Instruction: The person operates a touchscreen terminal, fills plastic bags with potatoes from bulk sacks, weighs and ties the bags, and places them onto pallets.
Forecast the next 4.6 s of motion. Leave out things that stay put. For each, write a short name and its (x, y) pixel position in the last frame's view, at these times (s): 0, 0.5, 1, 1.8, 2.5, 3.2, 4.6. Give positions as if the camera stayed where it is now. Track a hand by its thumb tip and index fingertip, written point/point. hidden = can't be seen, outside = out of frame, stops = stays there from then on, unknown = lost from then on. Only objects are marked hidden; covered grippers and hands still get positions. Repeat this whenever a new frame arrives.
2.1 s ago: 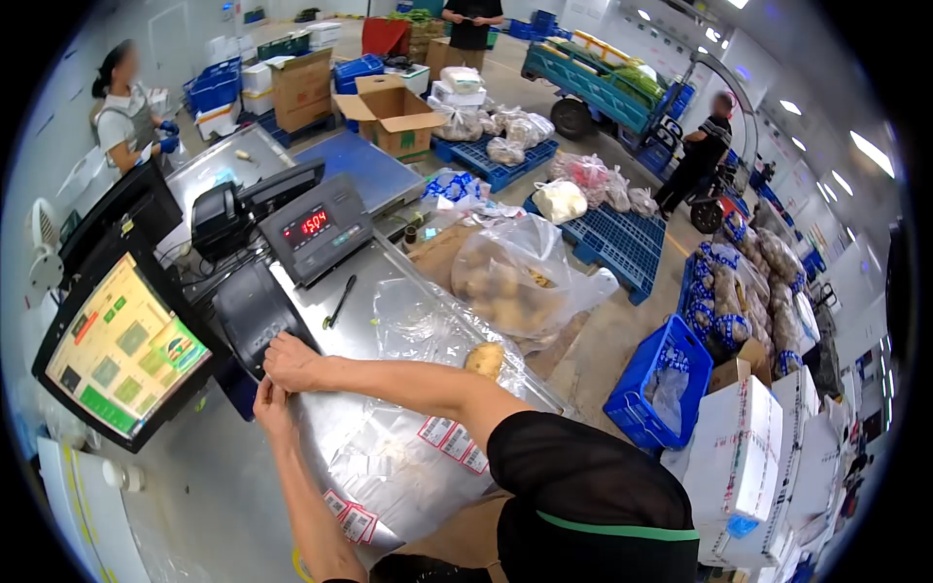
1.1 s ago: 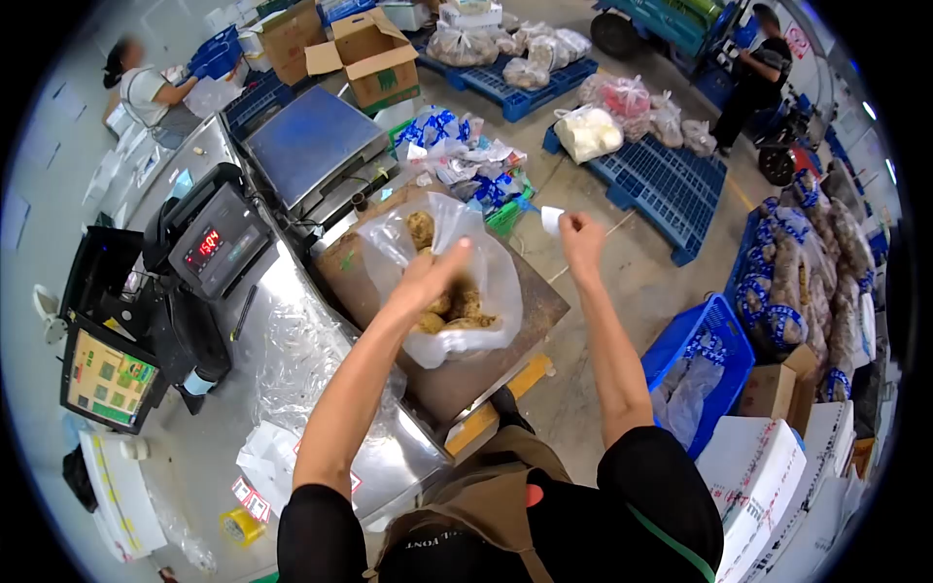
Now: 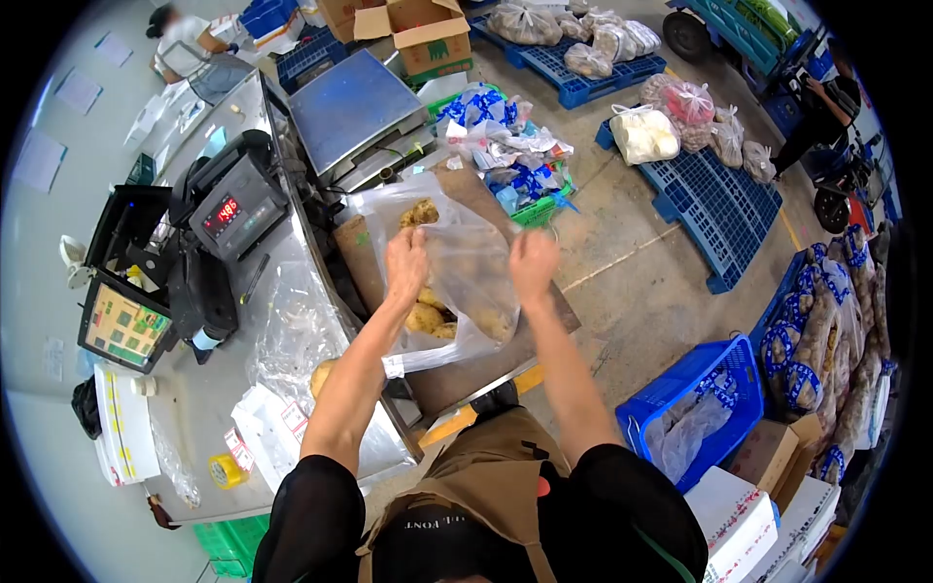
clear plastic bag of potatoes: (445, 277) (442, 275) (458, 284) (480, 268) (473, 282) (480, 269) (469, 287)
small white printed label: (509, 238) (477, 266) (486, 255) hidden hidden (545, 242) (529, 265)
left hand: (420, 232)/(421, 237) (419, 215)/(422, 217) (422, 313)/(419, 303) (469, 198)/(444, 190) (400, 356)/(403, 348) (383, 309)/(371, 297) (393, 313)/(371, 319)
right hand: (518, 240)/(521, 242) (451, 296)/(452, 274) (395, 214)/(399, 205) (441, 184)/(387, 217) (472, 225)/(487, 215) (400, 154)/(399, 184) (480, 174)/(472, 180)

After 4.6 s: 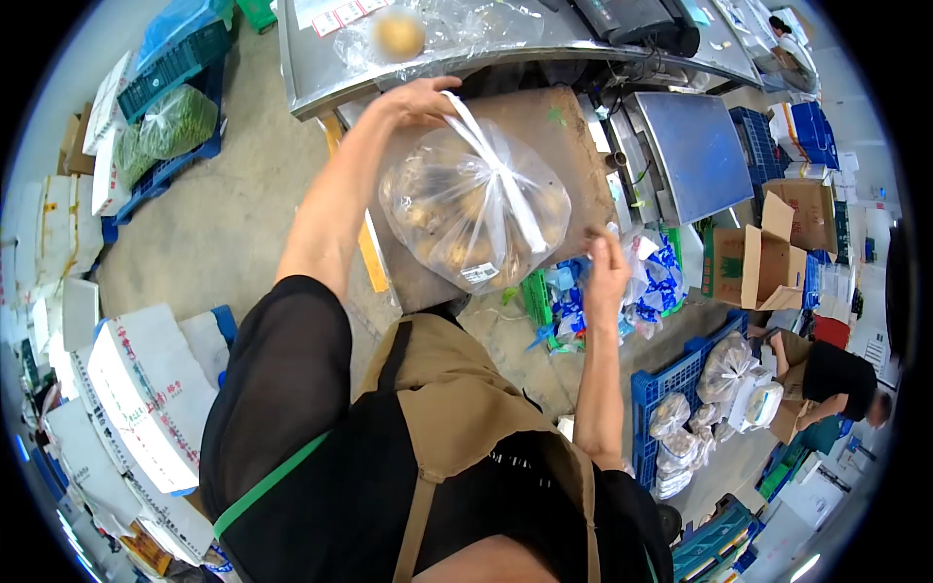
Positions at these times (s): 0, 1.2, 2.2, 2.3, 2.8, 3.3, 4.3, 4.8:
clear plastic bag of potatoes: (474, 204) (473, 195) (489, 246) (503, 283) (631, 441) (661, 456) (693, 394) (690, 392)
left hand: (458, 108)/(459, 87) (334, 221)/(339, 221) (426, 229)/(440, 236) (458, 249)/(471, 256) (660, 403)/(657, 408) (677, 423)/(668, 430) (680, 367)/(673, 368) (667, 383)/(661, 384)
right hand: (593, 242)/(590, 232) (540, 230)/(571, 171) (508, 324)/(508, 313) (530, 371)/(531, 358) (650, 488)/(652, 482) (693, 484)/(694, 480) (700, 404)/(699, 404) (656, 438)/(653, 435)

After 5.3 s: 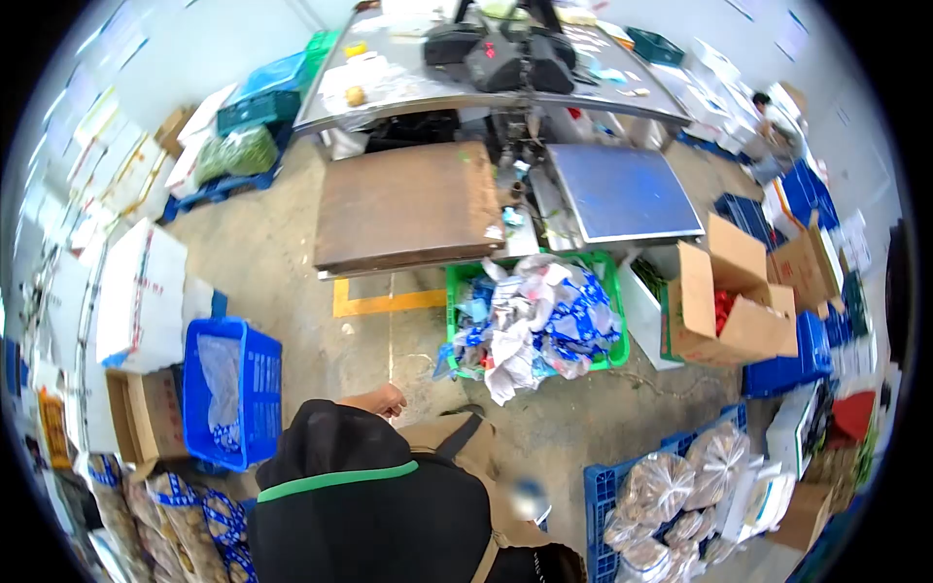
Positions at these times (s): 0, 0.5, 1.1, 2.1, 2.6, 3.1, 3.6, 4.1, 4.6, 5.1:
empty translucent plastic bag: hidden hidden hidden hidden hidden hidden (324, 139) (310, 144) (319, 104) (315, 124)
left hand: (403, 400)/(405, 405) (288, 380)/(294, 388) (221, 327)/(227, 330) (235, 200)/(235, 207) (305, 107)/(307, 109) (318, 128)/(327, 124) (318, 138)/(327, 127) (308, 141)/(312, 141) (314, 103)/(317, 102) (310, 113)/(314, 112)
right hand: (518, 517)/(515, 515) (445, 445)/(444, 446) (323, 283)/(328, 285) (303, 107)/(304, 103) (311, 103)/(313, 101) (313, 104)/(314, 102) (313, 104)/(315, 104) (308, 104)/(311, 104) (327, 163)/(329, 172) (350, 152)/(351, 153)

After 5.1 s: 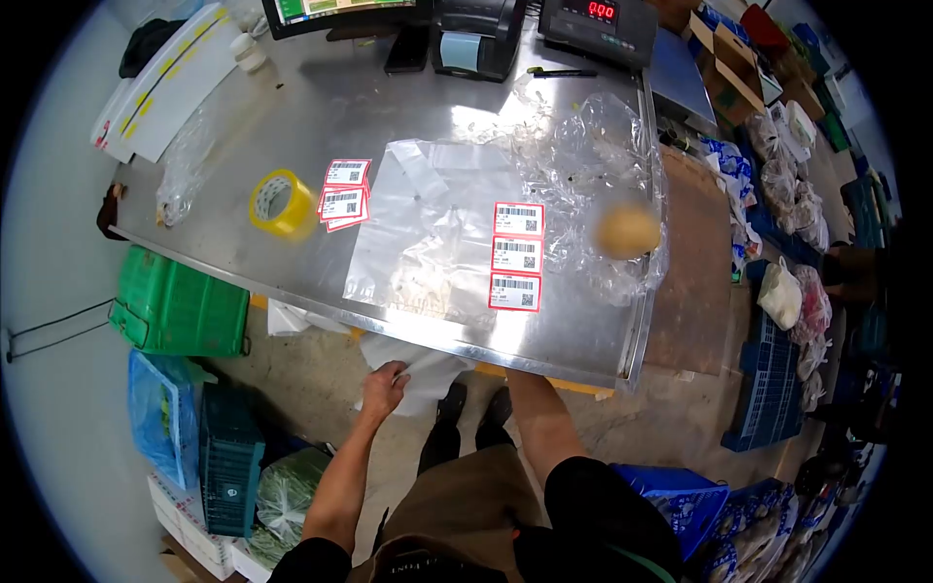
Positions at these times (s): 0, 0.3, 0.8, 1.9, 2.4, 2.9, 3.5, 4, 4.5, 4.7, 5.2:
empty translucent plastic bag: (420, 372) (431, 370) (570, 465) (605, 523) (619, 482) (554, 459) (563, 458) (534, 443) (468, 435) (431, 446) (429, 453)
left hand: (406, 377)/(403, 368) (405, 379)/(403, 369) (416, 380)/(414, 369) (587, 509)/(613, 456) (589, 497)/(590, 495) (577, 499)/(568, 494) (566, 492)/(559, 482) (538, 480)/(532, 481) (368, 462)/(367, 464) (312, 487)/(308, 488) (319, 500)/(314, 504)
right hand: (523, 310)/(511, 313) (523, 359)/(520, 368) (597, 518)/(599, 517) (655, 555)/(649, 568) (643, 535)/(656, 532) (561, 502)/(557, 505) (565, 497)/(557, 503) (546, 489)/(540, 494) (536, 371)/(530, 371) (520, 325)/(514, 324) (519, 313)/(510, 311)

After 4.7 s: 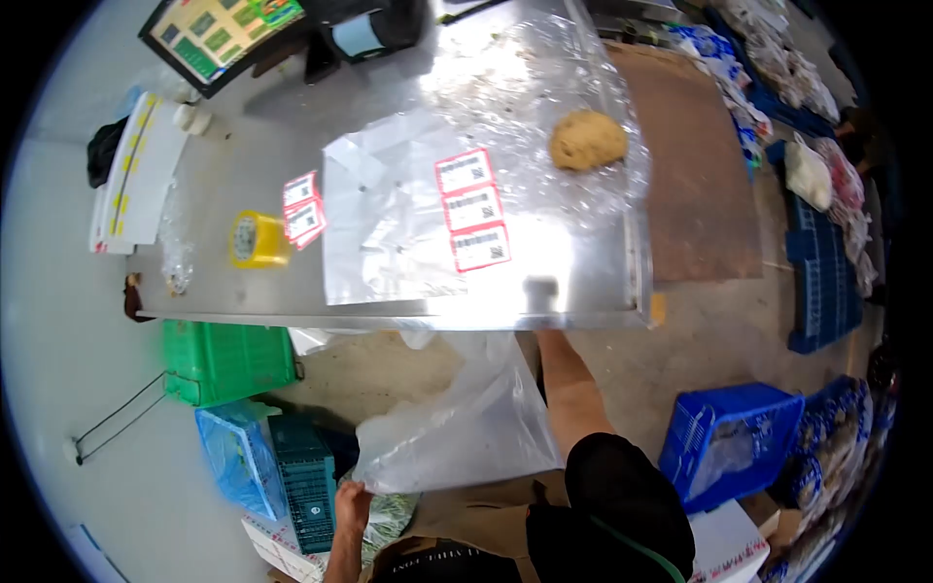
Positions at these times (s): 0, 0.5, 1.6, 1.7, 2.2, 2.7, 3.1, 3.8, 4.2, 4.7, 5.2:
empty translucent plastic bag: (466, 423) (467, 431) (581, 451) (610, 476) (699, 532) (662, 533) (683, 523) (648, 490) (622, 446) (635, 419) (639, 402)
left hand: (362, 487)/(359, 489) (374, 498)/(369, 503) (490, 436)/(498, 411) (559, 448)/(575, 422) (657, 495)/(674, 464) (640, 521)/(662, 502) (647, 560)/(655, 551) (678, 523)/(672, 521) (651, 519)/(686, 510) (630, 458)/(633, 446) (640, 465)/(641, 458)
right hand: (533, 275)/(528, 276) (528, 263)/(519, 264) (695, 443)/(687, 450) (707, 478)/(702, 478) outside (718, 561)/(704, 575) (744, 541)/(726, 553) (685, 531)/(703, 521) (685, 487)/(691, 480) (732, 477)/(716, 478) (702, 468)/(695, 459)

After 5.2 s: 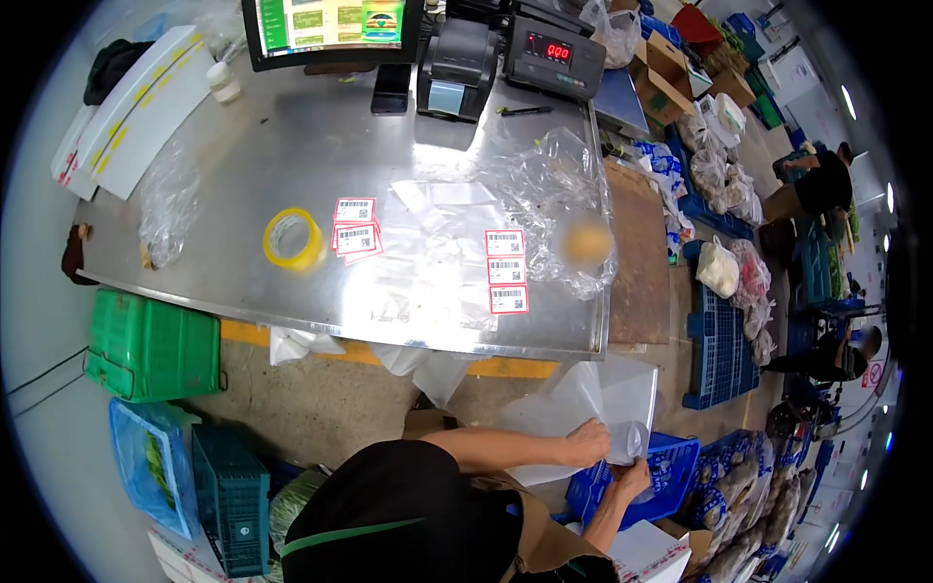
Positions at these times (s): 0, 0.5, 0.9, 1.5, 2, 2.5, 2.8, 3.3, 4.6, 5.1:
empty translucent plastic bag: (590, 415) (574, 411) (602, 424) (582, 414) (659, 455) (613, 453) (628, 475) (644, 513) (736, 451) (751, 422)
left hand: (597, 456)/(597, 452) (581, 467)/(585, 466) (624, 427)/(623, 423) (623, 421)/(620, 420) (638, 394)/(633, 399) (648, 430)/(649, 431) (651, 446)/(658, 433) (664, 503)/(663, 495) (746, 417)/(745, 420) (788, 363)/(786, 365)
right hand: (639, 457)/(632, 453) (640, 459)/(631, 454) (664, 445)/(669, 438) (636, 445)/(636, 450) (706, 505)/(715, 500) (641, 470)/(663, 460) (644, 484)/(655, 473) (657, 501)/(652, 509) (746, 447)/(737, 462) (725, 474)/(720, 482)

